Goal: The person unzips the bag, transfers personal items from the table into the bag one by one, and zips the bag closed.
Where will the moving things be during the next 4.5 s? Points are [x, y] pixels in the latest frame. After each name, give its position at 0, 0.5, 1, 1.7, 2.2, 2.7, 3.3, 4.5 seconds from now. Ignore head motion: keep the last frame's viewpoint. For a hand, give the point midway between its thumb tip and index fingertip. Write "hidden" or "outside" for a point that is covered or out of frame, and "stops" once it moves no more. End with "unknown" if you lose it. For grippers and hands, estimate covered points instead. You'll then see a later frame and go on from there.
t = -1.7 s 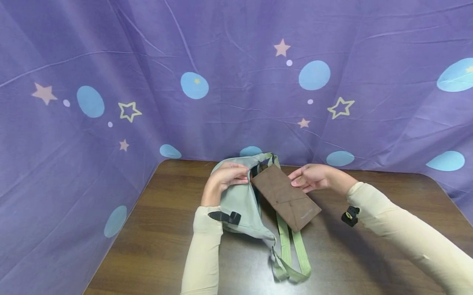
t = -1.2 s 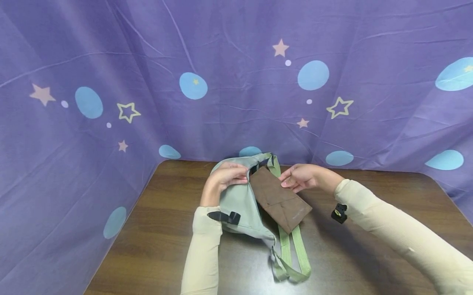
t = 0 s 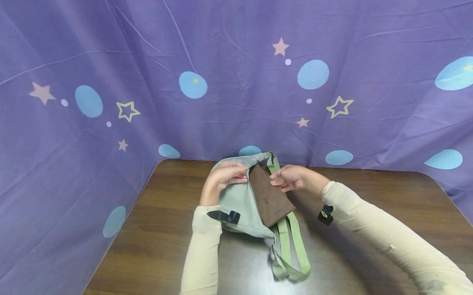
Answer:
brown leather wallet: [270, 196] [268, 193] [266, 191] [263, 193] [262, 193] [263, 193] [262, 193] [257, 191]
right hand: [265, 182] [266, 180] [263, 180] [262, 185] [262, 187] [262, 186] [259, 184] [254, 185]

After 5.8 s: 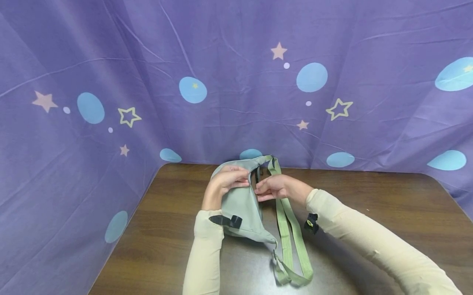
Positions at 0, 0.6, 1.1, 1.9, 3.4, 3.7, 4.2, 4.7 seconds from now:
left hand: [244, 174] [244, 174] [244, 174] [244, 175] [247, 181] [249, 182] [248, 172] [242, 155]
right hand: [250, 190] [249, 190] [248, 191] [247, 194] [254, 188] [254, 195] [256, 207] [258, 226]

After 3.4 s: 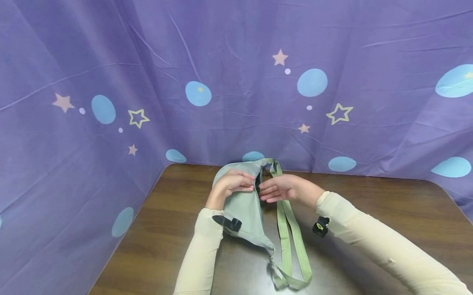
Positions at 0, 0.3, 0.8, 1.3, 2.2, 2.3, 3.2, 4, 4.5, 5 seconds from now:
pale green waist bag: [243, 205] [243, 205] [244, 205] [241, 205] [242, 204] [243, 204] [243, 205] [261, 200] [280, 190] [289, 179]
left hand: [249, 182] [251, 183] [249, 173] [244, 157] [242, 160] [243, 161] [236, 158] [232, 167] [237, 167] [243, 167]
right hand: [255, 188] [255, 195] [257, 207] [258, 226] [254, 235] [254, 234] [260, 230] [295, 205] [313, 181] [324, 166]

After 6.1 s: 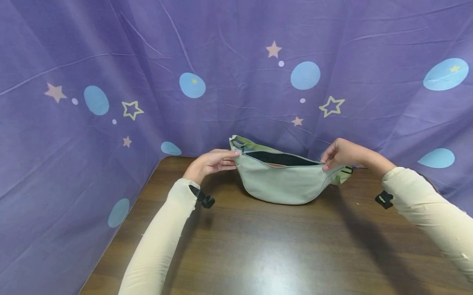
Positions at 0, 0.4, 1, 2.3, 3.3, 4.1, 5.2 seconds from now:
right hand: [317, 168] [317, 169] [317, 160] [318, 168] [273, 144] [241, 147] [236, 155]

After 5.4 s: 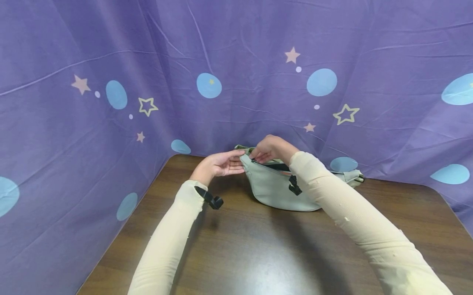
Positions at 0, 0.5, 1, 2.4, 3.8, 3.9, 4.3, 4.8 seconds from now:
right hand: [246, 157] [247, 158] [247, 158] [256, 160] [269, 162] [270, 161] [277, 162] [289, 165]

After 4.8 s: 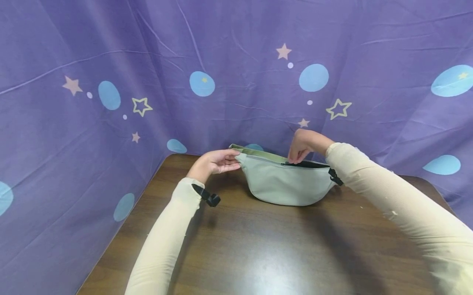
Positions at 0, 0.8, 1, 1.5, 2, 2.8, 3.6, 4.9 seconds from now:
right hand: [284, 161] [293, 164] [295, 164] [306, 164] [317, 164] [323, 164] [334, 164] [339, 162]

